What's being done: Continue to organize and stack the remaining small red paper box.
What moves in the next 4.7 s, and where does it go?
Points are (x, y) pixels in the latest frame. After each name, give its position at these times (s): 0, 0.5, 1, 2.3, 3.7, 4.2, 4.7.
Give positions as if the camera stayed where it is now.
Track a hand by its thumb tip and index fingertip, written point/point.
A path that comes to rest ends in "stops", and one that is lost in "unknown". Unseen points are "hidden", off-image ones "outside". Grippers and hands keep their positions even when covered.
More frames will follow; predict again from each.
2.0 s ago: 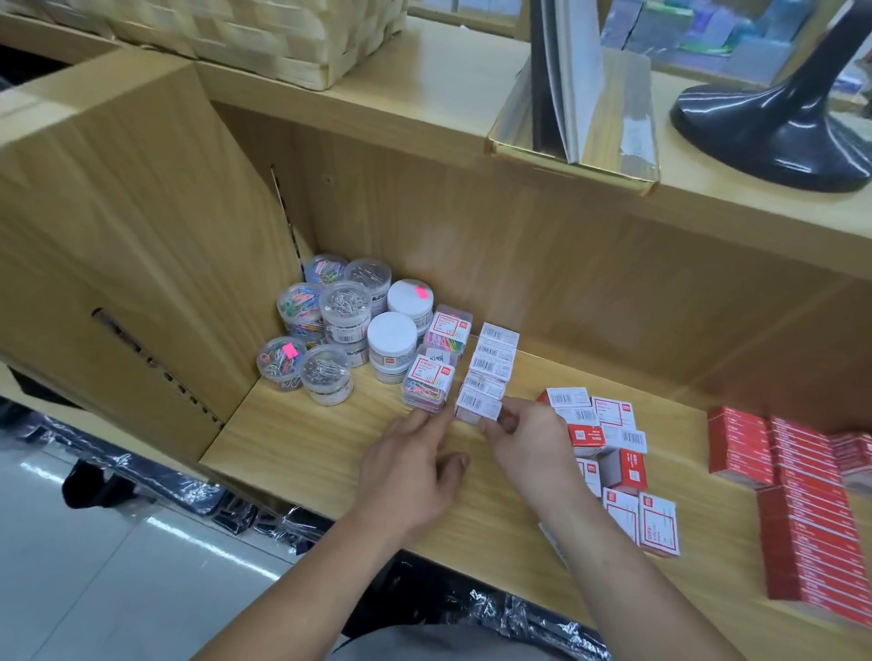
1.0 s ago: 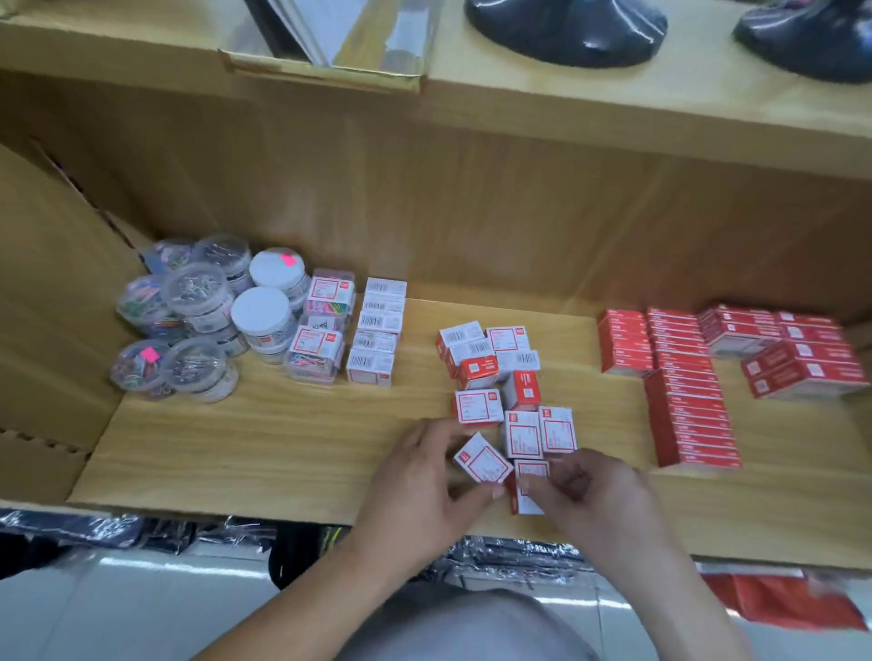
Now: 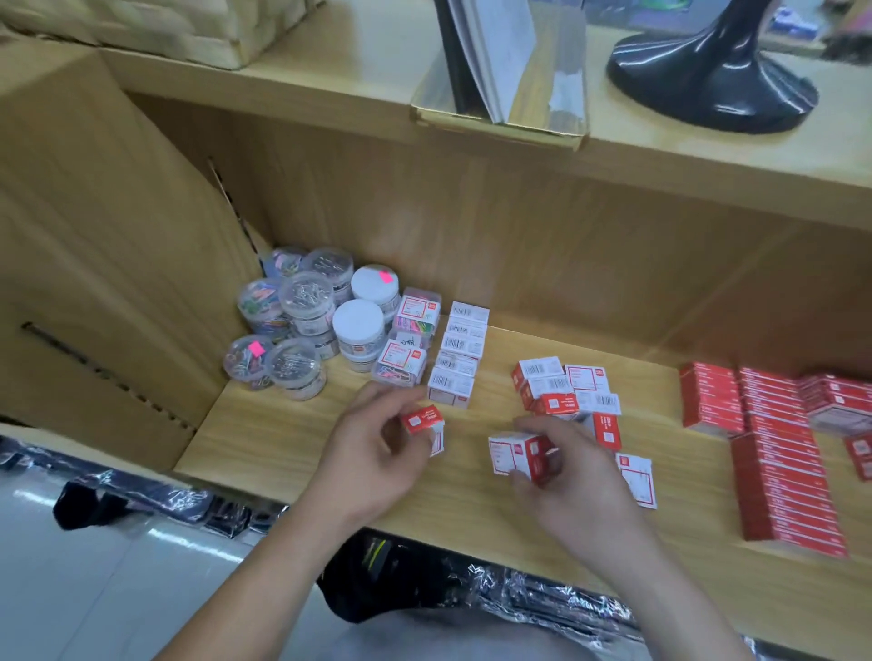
small red and white paper box: (425, 428) (424, 434) (426, 453) (442, 425) stops
small red and white paper box: (515, 455) (500, 439) (449, 417) (449, 401) stops
small red and white paper box: (557, 443) (557, 443) (557, 443) (557, 443) (534, 520) (542, 514) (492, 425)
small red and white paper box: (598, 477) (598, 477) (598, 477) hidden (557, 484) (542, 487) (491, 398)
left hand: (427, 434)/(429, 395) (433, 448)/(435, 394) (424, 471)/(421, 423) (470, 461)/(481, 453) (526, 537)/(530, 500) (534, 530)/(539, 483) (485, 444)/(487, 406)
right hand: (514, 482)/(510, 431) (517, 460)/(506, 418) (464, 435)/(467, 411) (552, 467)/(557, 480) (568, 515)/(577, 486) (552, 543)/(553, 480) (500, 450)/(503, 382)

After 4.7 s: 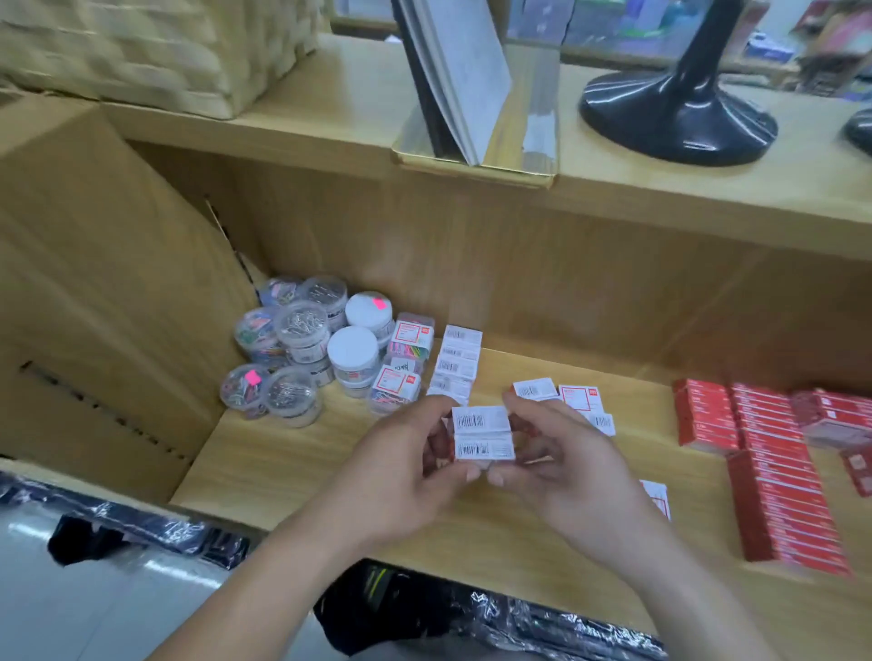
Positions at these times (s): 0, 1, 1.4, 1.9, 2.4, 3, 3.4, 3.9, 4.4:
small red and white paper box: (484, 447) (458, 335) stops
small red and white paper box: (481, 420) (466, 318) stops
small red and white paper box: (655, 499) (655, 499) (655, 499) (637, 501) (622, 528) (595, 505) (594, 495) (573, 486) (466, 365)
small red and white paper box: hidden hidden hidden (573, 428) (564, 473) (539, 505) (564, 521) (571, 511) (465, 387)
left hand: (477, 466)/(477, 428) (426, 388)/(433, 369) (443, 386)/(446, 369) (579, 441)/(564, 411) (563, 483)/(558, 461) (550, 523)/(552, 474) (548, 534)/(555, 505) (564, 525)/(569, 468) (439, 402)/(440, 355)
right hand: (492, 472)/(492, 404) (466, 349)/(458, 337) (473, 348)/(485, 333) (644, 474)/(645, 464) (599, 527)/(636, 508) (602, 511)/(610, 495) (603, 524)/(613, 498) (571, 537)/(586, 483) (467, 403)/(487, 364)

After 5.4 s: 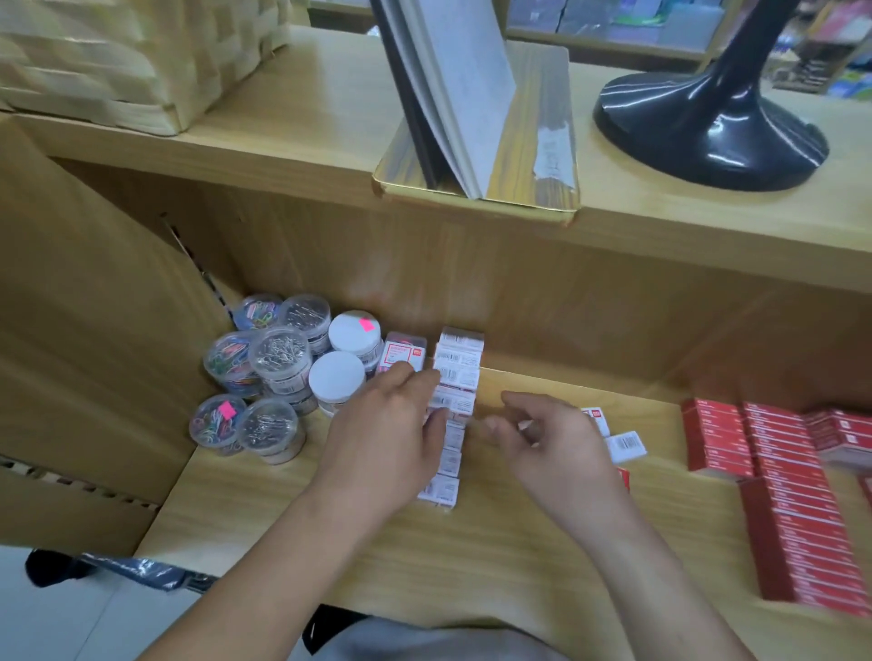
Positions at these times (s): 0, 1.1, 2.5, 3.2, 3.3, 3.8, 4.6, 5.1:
small red and white paper box: (623, 480) (614, 533) (617, 515) (460, 419) (451, 425) stops
small red and white paper box: hidden (550, 524) (538, 572) (377, 461) (371, 462) (420, 462) (445, 444) (442, 447)
left hand: (442, 411)/(439, 398) (549, 545)/(546, 509) (547, 599)/(539, 542) (390, 477)/(374, 412) (385, 474)/(378, 414) (415, 481)/(406, 448) (433, 463)/(424, 400) (542, 465)/(551, 401)
right hand: (492, 420)/(502, 419) (621, 567)/(628, 526) (615, 544)/(619, 497) (460, 420)/(450, 392) (449, 430)/(438, 410) (474, 441)/(471, 430) (446, 460)/(455, 403) (619, 475)/(634, 422)

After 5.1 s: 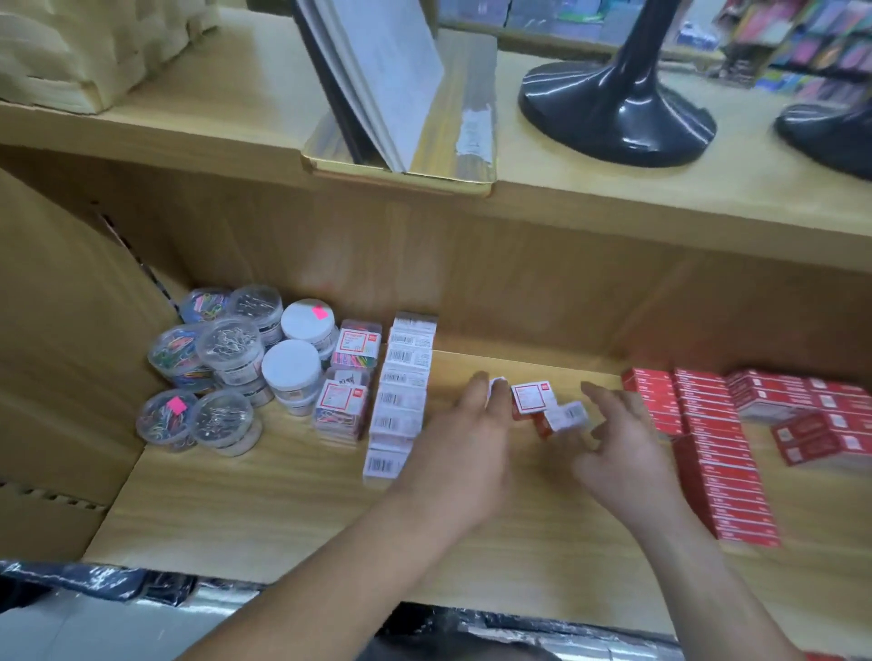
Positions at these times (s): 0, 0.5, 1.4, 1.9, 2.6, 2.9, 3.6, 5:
small red and white paper box: (496, 390) (507, 471) (483, 510) (389, 475) (387, 458) stops
small red and white paper box: (563, 418) (573, 452) (559, 496) (481, 489) (418, 517) (395, 545) (392, 499) (372, 515)
small red and white paper box: (533, 399) (533, 399) (533, 399) (533, 399) (533, 399) (533, 399) (533, 399) (433, 505)
left hand: (495, 434)/(501, 374) (506, 478)/(507, 463) (484, 539)/(482, 502) (369, 498)/(370, 457) (386, 519)/(377, 474) (392, 559)/(393, 528) (380, 521)/(379, 489) (362, 546)/(361, 509)
right hand: (567, 440)/(579, 391) (572, 463)/(586, 458) (548, 520)/(557, 485) (469, 516)/(484, 472) (427, 531)/(428, 488) (400, 553)/(398, 499) (399, 516)/(405, 509) (440, 531)/(451, 497)

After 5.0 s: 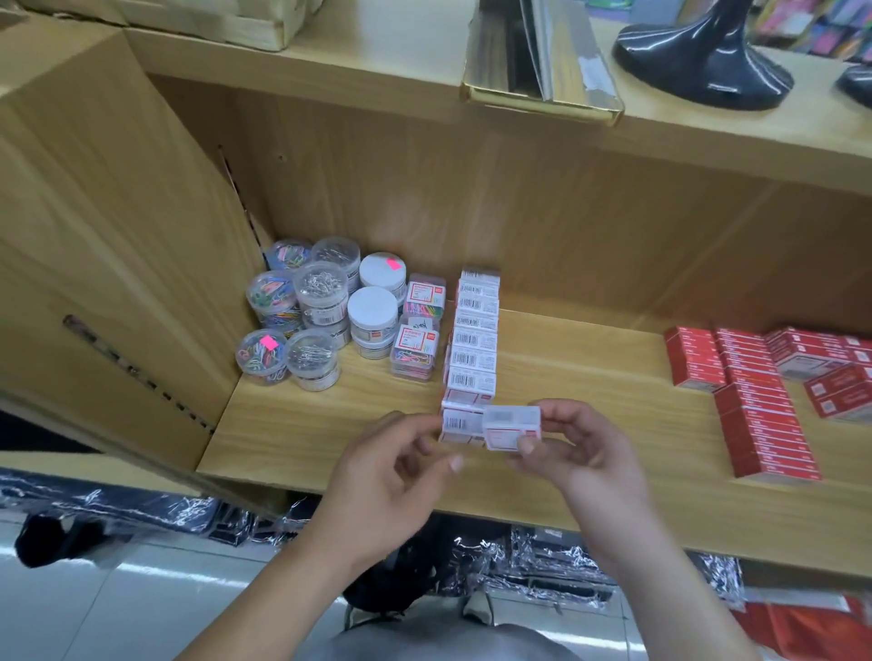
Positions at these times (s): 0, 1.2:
small red and white paper box: (511, 427) (469, 410)
left hand: (450, 459)/(450, 426) (452, 428)/(443, 383)
right hand: (520, 446)/(529, 418) (476, 437)/(470, 419)

